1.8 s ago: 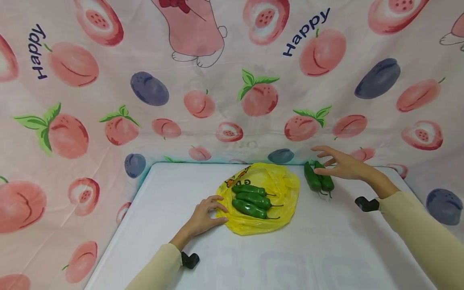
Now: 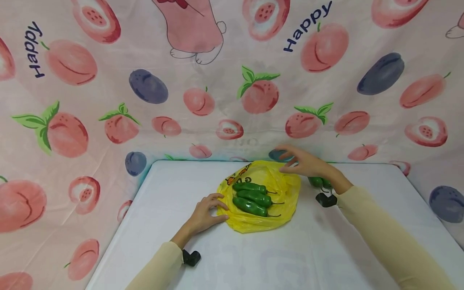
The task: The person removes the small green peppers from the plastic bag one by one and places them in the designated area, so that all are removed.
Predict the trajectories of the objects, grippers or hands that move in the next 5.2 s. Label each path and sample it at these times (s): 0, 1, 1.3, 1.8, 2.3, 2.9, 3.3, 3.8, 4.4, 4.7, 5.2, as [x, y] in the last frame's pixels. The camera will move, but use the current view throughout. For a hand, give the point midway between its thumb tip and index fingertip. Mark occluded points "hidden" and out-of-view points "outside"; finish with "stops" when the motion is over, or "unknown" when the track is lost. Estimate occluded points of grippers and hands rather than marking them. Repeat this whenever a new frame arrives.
right hand: [278, 160] [260, 169] [257, 171] [250, 176] [248, 181] [249, 185] stops

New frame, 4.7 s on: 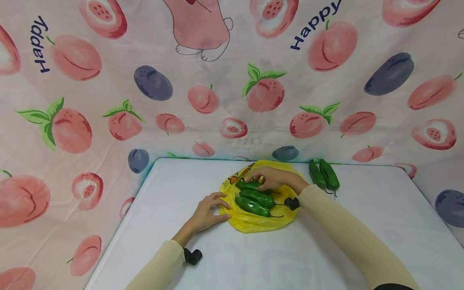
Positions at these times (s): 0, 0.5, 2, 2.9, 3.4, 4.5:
small green pepper: [252, 185] [251, 185] [249, 174] [251, 173] [261, 170] [300, 168]
right hand: [253, 186] [252, 185] [249, 174] [250, 172] [261, 169] [301, 167]

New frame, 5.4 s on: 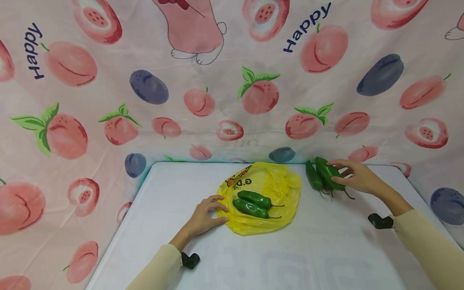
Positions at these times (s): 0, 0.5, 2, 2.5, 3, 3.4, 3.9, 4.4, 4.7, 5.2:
small green pepper: [331, 176] [337, 177] [342, 172] [340, 173] [339, 174] stops
right hand: [330, 173] [335, 174] [340, 169] stops

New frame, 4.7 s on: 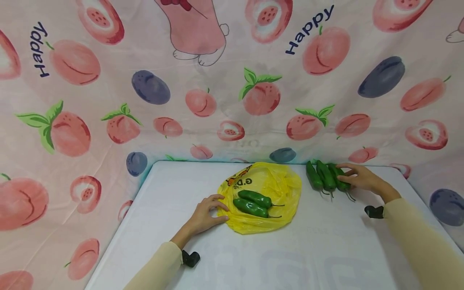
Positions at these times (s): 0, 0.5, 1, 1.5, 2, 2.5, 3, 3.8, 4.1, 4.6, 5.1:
right hand: [337, 173] [339, 172] [341, 163] [339, 161] [331, 161] [316, 160] [302, 161] [278, 170] [271, 173] [261, 177] [252, 186]

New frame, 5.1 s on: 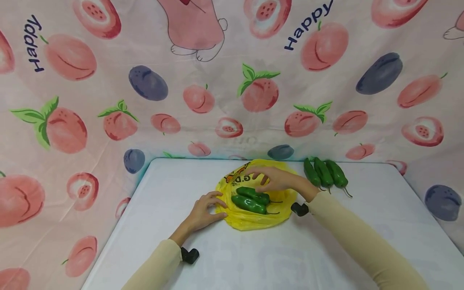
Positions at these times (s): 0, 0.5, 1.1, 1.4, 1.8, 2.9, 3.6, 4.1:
small green pepper: [254, 195] [254, 195] [253, 195] [254, 194] [254, 194] [260, 186] [264, 185] [276, 186]
right hand: [250, 183] [250, 192] [250, 195] [251, 195] [252, 195] [257, 186] [262, 184] [274, 186]

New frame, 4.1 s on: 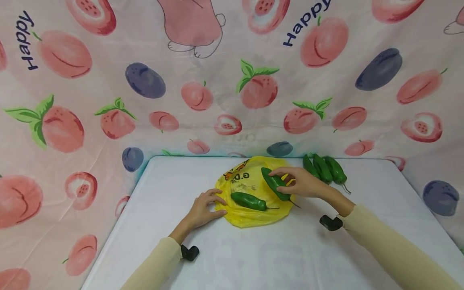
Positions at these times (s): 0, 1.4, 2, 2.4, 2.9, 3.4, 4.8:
small green pepper: [276, 184] [316, 201] stops
right hand: [274, 183] [314, 199] [318, 201] [318, 199] stops

